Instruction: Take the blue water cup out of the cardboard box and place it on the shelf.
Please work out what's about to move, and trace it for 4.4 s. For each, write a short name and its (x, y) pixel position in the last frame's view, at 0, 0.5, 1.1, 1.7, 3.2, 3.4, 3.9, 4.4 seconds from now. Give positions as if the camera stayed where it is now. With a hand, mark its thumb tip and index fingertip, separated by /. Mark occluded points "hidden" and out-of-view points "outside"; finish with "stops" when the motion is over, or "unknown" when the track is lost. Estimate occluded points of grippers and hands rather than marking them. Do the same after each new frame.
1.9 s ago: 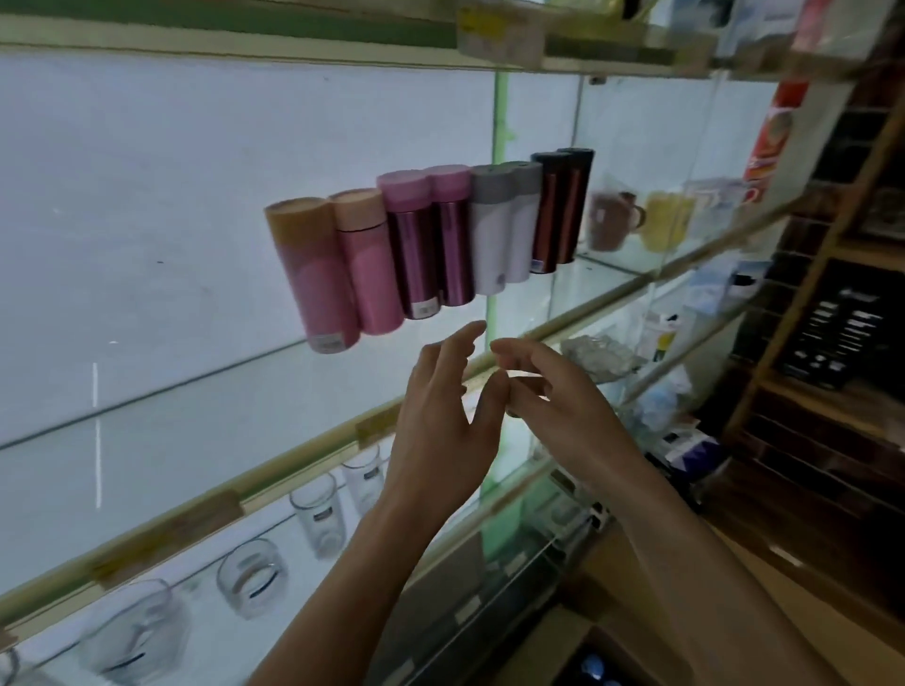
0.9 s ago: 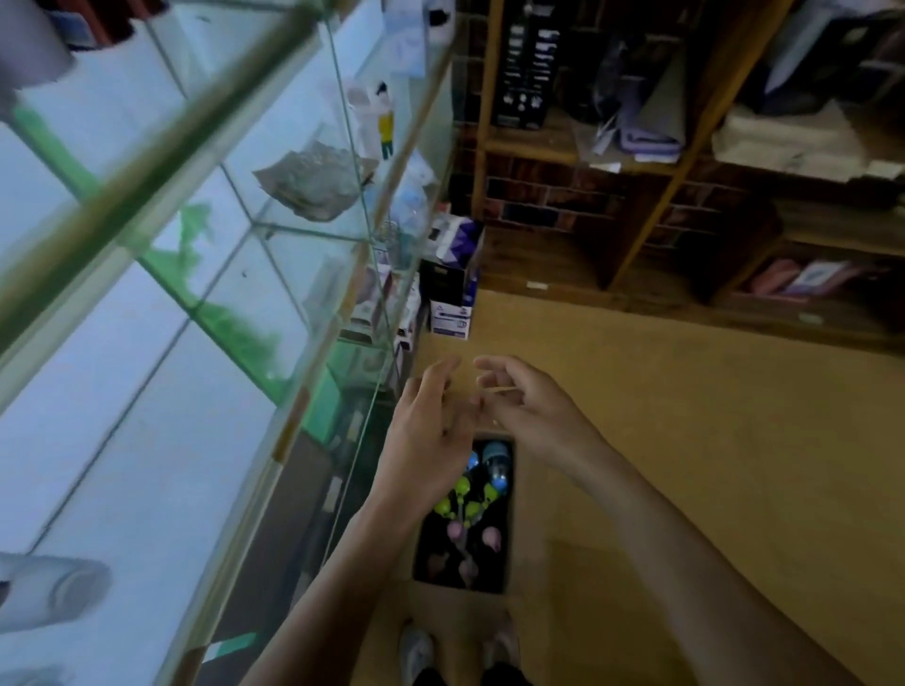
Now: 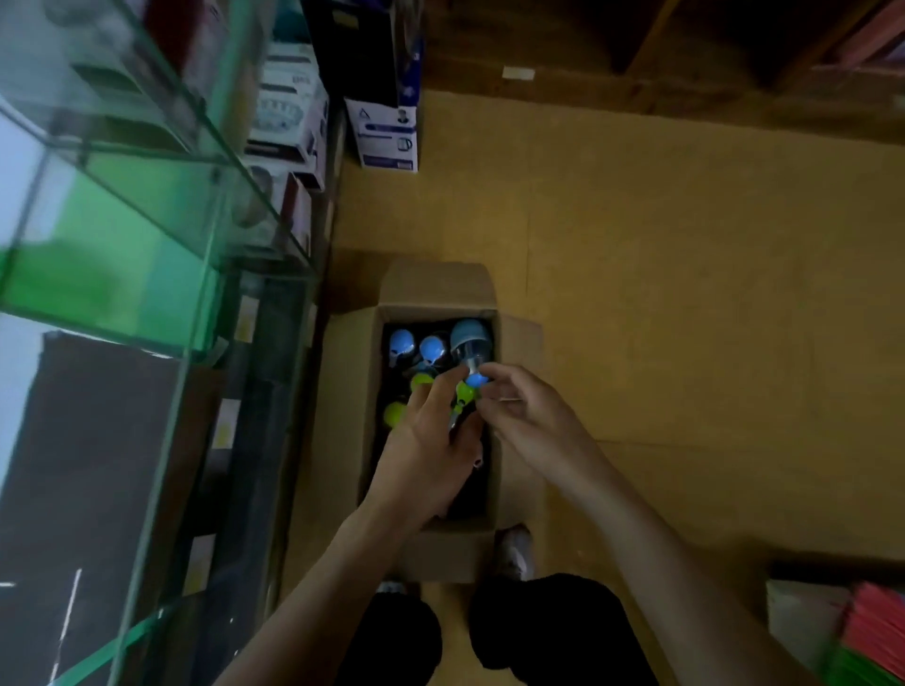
blue water cup with steel lid: (471, 351) (471, 351) (467, 358) (471, 361) (459, 356) (459, 355) (455, 362) (465, 370)
left hand: (475, 411)/(466, 361) (461, 400)/(456, 368) (460, 395)/(455, 360) (481, 378)/(459, 352) (467, 371)/(453, 331) (455, 364)/(452, 325) (451, 348)/(453, 325) (443, 343)/(454, 334)
right hand: (479, 390)/(478, 361) (461, 385)/(460, 367) (473, 385)/(468, 352) (485, 371)/(473, 345) (464, 362)/(458, 328) (456, 358)/(459, 327) (451, 342)/(463, 325) (451, 335)/(455, 340)

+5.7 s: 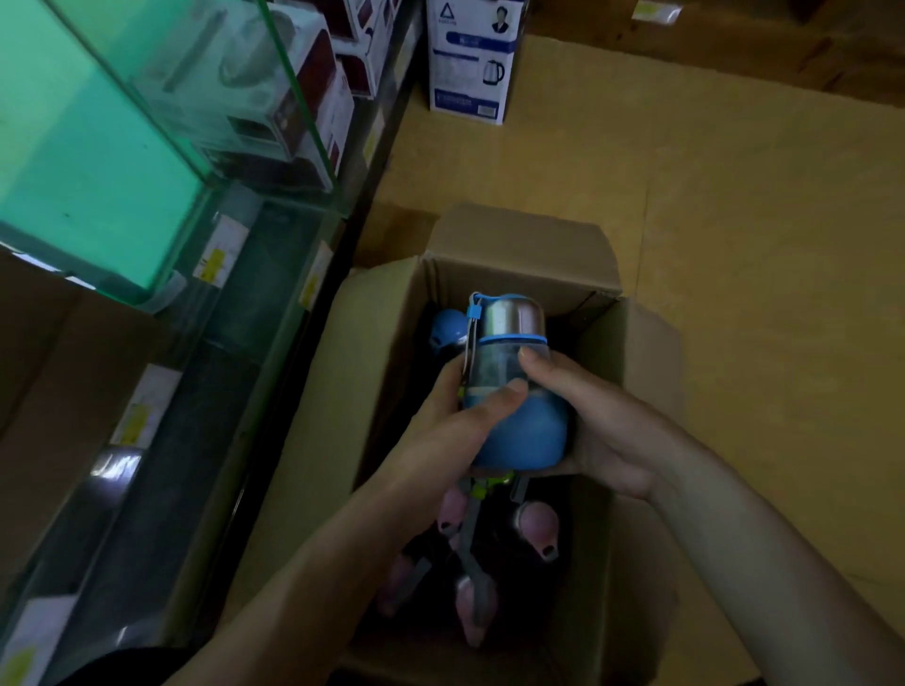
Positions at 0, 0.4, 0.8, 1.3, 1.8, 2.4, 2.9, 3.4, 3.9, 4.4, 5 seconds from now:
blue water cup with steel lid: (515, 386) (495, 436) (566, 641) hidden hidden hidden hidden hidden hidden hidden hidden
left hand: (522, 380)/(506, 349) (517, 440)/(480, 388) (607, 666)/(523, 497) unknown
right hand: (518, 355)/(497, 352) (508, 408)/(487, 387) (605, 558)/(521, 482) unknown

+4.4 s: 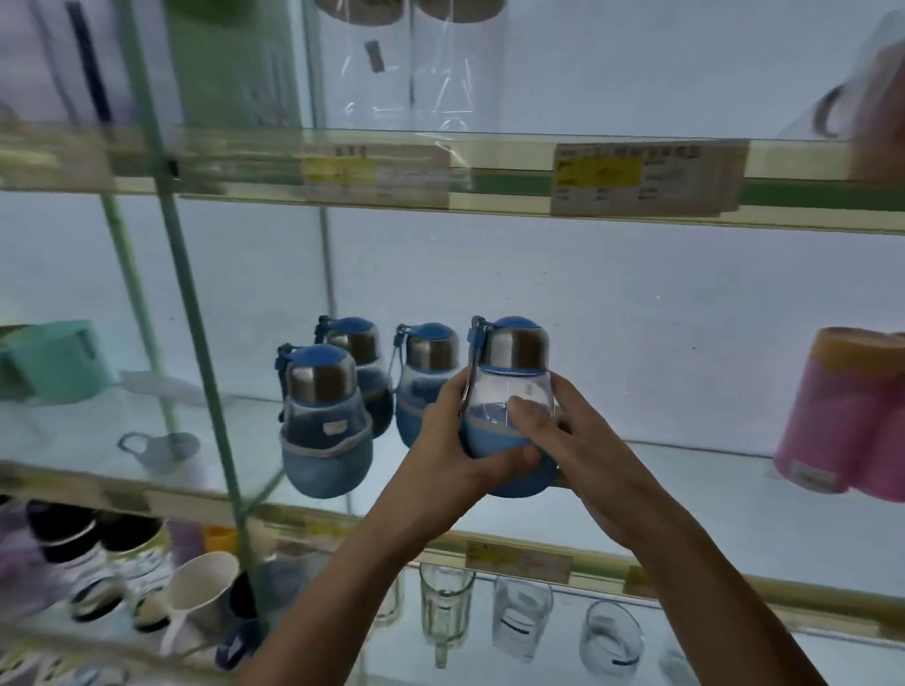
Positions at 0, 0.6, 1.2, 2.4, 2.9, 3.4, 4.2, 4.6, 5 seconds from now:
blue water cup with steel lid: (511, 409) (426, 421) (416, 433) (400, 433) (393, 436) (393, 436) hidden hidden hidden
left hand: (535, 455)/(504, 375) (445, 465)/(420, 390) (438, 474)/(365, 382) (406, 484)/(363, 411) (437, 494)/(413, 423) (578, 508)/(562, 437) outside outside outside
right hand: (517, 403)/(507, 368) (420, 430)/(446, 374) (404, 447)/(446, 389) (397, 453)/(429, 391) (441, 447)/(464, 398) (582, 490)/(585, 446) outside outside outside

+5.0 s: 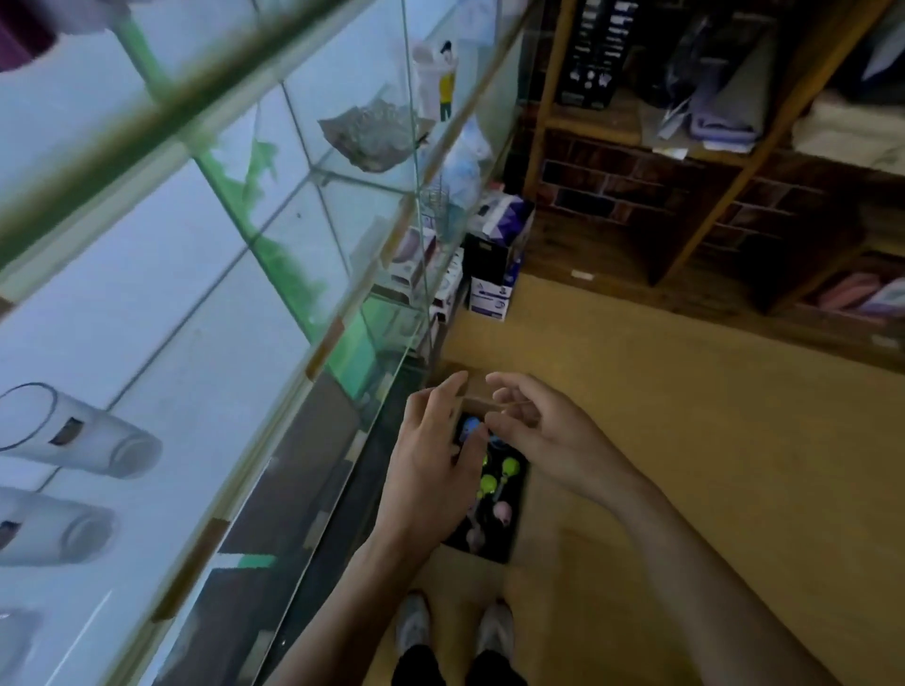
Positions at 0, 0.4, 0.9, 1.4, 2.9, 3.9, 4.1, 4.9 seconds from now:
left hand: (482, 417)/(461, 366) (480, 431)/(472, 395) (486, 468)/(479, 440) (494, 480)/(492, 456) (494, 447)/(492, 434) (494, 419)/(493, 426) (485, 410)/(490, 414) (496, 430)/(502, 422)
right hand: (486, 408)/(485, 372) (492, 426)/(498, 406) (491, 461)/(501, 444) (500, 478)/(507, 461) (501, 451)/(513, 427) (497, 441)/(512, 423) (494, 436)/(506, 422) (508, 421)/(504, 423)

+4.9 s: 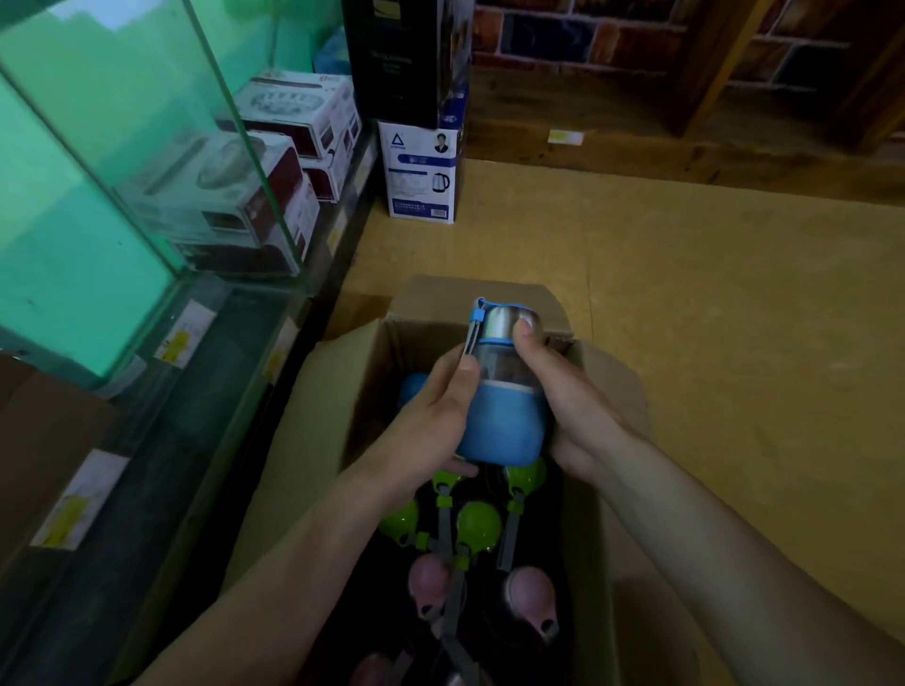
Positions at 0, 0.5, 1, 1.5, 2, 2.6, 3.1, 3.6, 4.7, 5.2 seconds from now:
blue water cup with steel lid: (505, 386) (481, 410) (471, 456) outside hidden hidden hidden hidden hidden hidden
left hand: (475, 351)/(486, 334) (496, 401)/(477, 367) (455, 439)/(450, 413) (469, 627)/(438, 554) unknown
right hand: (506, 320)/(490, 348) (502, 376)/(474, 371) (483, 429)/(460, 435) (502, 607)/(463, 577) unknown

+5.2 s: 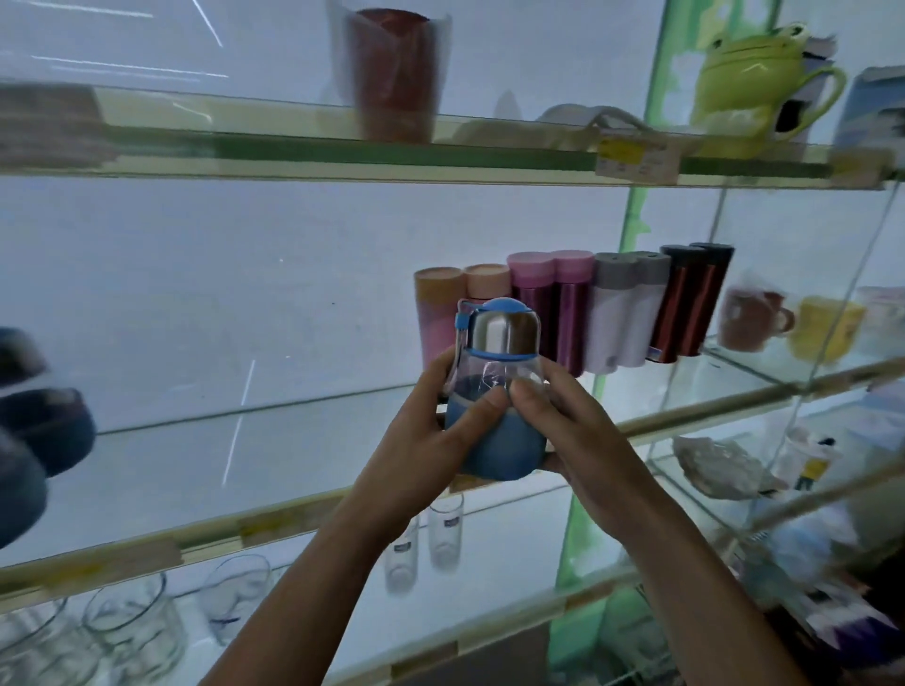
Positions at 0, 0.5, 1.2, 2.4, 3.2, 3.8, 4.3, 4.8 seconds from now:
blue water cup with steel lid: (499, 390) (311, 377) (123, 408) (132, 386) (96, 393) (94, 390) (94, 390) hidden
left hand: (503, 389)/(486, 339) (309, 374)/(295, 322) (125, 407)/(105, 360) (138, 404)/(61, 360) (120, 432)/(49, 372) (158, 435)/(103, 372) (311, 409)/(307, 366) (542, 457)/(546, 422)
right hand: (516, 382)/(501, 356) (327, 369)/(327, 339) (138, 401)/(154, 366) (141, 387)/(168, 344) (115, 412)/(161, 360) (147, 405)/(186, 367) (321, 401)/(317, 380) (541, 453)/(535, 429)

